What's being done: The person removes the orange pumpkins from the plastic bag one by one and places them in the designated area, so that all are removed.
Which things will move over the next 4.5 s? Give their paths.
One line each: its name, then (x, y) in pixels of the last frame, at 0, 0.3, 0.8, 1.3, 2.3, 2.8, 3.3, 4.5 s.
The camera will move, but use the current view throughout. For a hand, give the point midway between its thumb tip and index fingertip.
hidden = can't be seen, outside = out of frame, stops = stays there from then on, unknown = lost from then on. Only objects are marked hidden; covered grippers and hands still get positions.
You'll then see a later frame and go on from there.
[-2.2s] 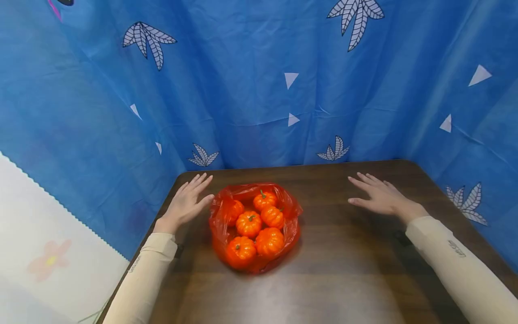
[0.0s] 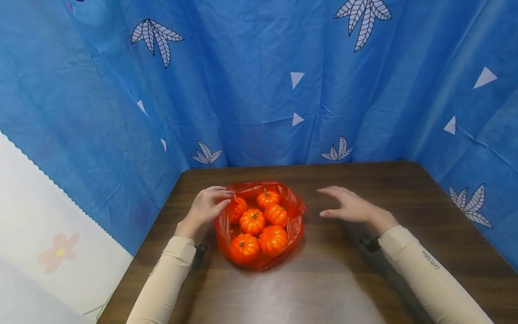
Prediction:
left hand: (230, 198) (228, 198) (225, 197) (224, 197) (215, 194) stops
right hand: (320, 204) (317, 205) (315, 209) (309, 211) (290, 214) (283, 220) (278, 226) (276, 234)

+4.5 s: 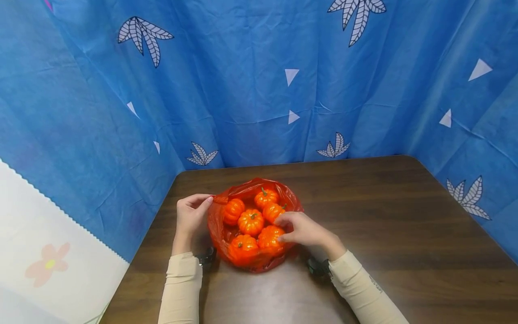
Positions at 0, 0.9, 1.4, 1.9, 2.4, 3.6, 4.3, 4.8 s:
small orange pumpkin: (272, 239) (272, 240) (271, 240) (272, 239) (272, 238) (271, 229) (273, 226) (275, 221)
right hand: (275, 235) (277, 238) (276, 238) (276, 237) (276, 237) (277, 225) (279, 222) (281, 217)

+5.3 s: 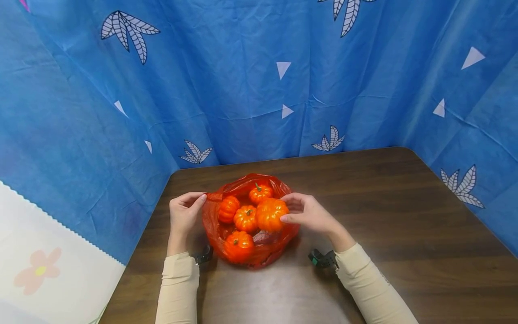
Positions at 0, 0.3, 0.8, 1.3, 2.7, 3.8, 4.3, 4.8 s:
small orange pumpkin: (273, 215) (274, 215) (276, 215) (277, 213) (288, 205) (296, 199) (297, 199) (301, 198)
right hand: (279, 212) (279, 211) (281, 211) (282, 210) (291, 199) (298, 193) (300, 192) (303, 189)

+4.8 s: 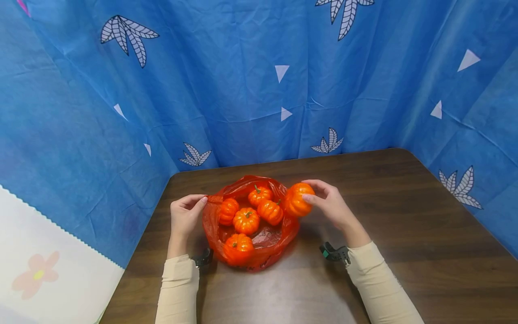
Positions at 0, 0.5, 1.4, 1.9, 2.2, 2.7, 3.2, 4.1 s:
small orange pumpkin: (299, 200) (303, 198) (307, 196) (307, 197) (308, 197) (308, 196) (310, 195) (317, 191)
right hand: (302, 191) (304, 188) (308, 184) (308, 184) (307, 185) (307, 187) (309, 187) (315, 184)

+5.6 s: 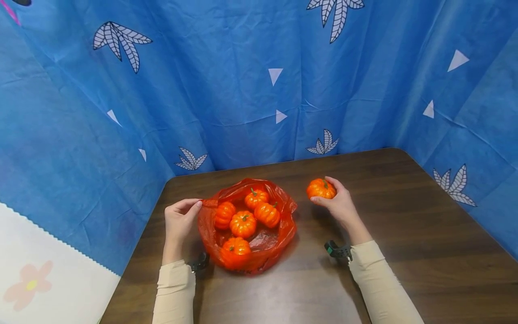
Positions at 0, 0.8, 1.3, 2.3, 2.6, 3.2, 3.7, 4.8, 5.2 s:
right hand: (321, 188) (322, 193) (325, 195) (325, 197) (325, 189) (299, 190) (278, 205) (274, 213) (273, 217)

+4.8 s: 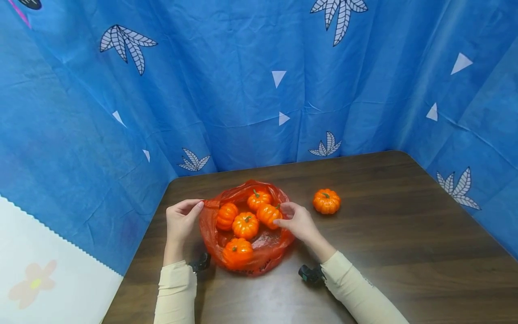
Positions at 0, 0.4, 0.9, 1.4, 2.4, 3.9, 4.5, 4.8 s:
small orange pumpkin: (270, 216) (269, 216) (270, 216) (269, 216) (271, 209) (290, 193) (305, 188) (314, 184)
left hand: (200, 203) (200, 203) (199, 203) (199, 203) (196, 205) (191, 215) (189, 218) (189, 219)
right hand: (276, 215) (275, 218) (276, 221) (275, 221) (277, 213) (296, 195) (312, 189) (321, 186)

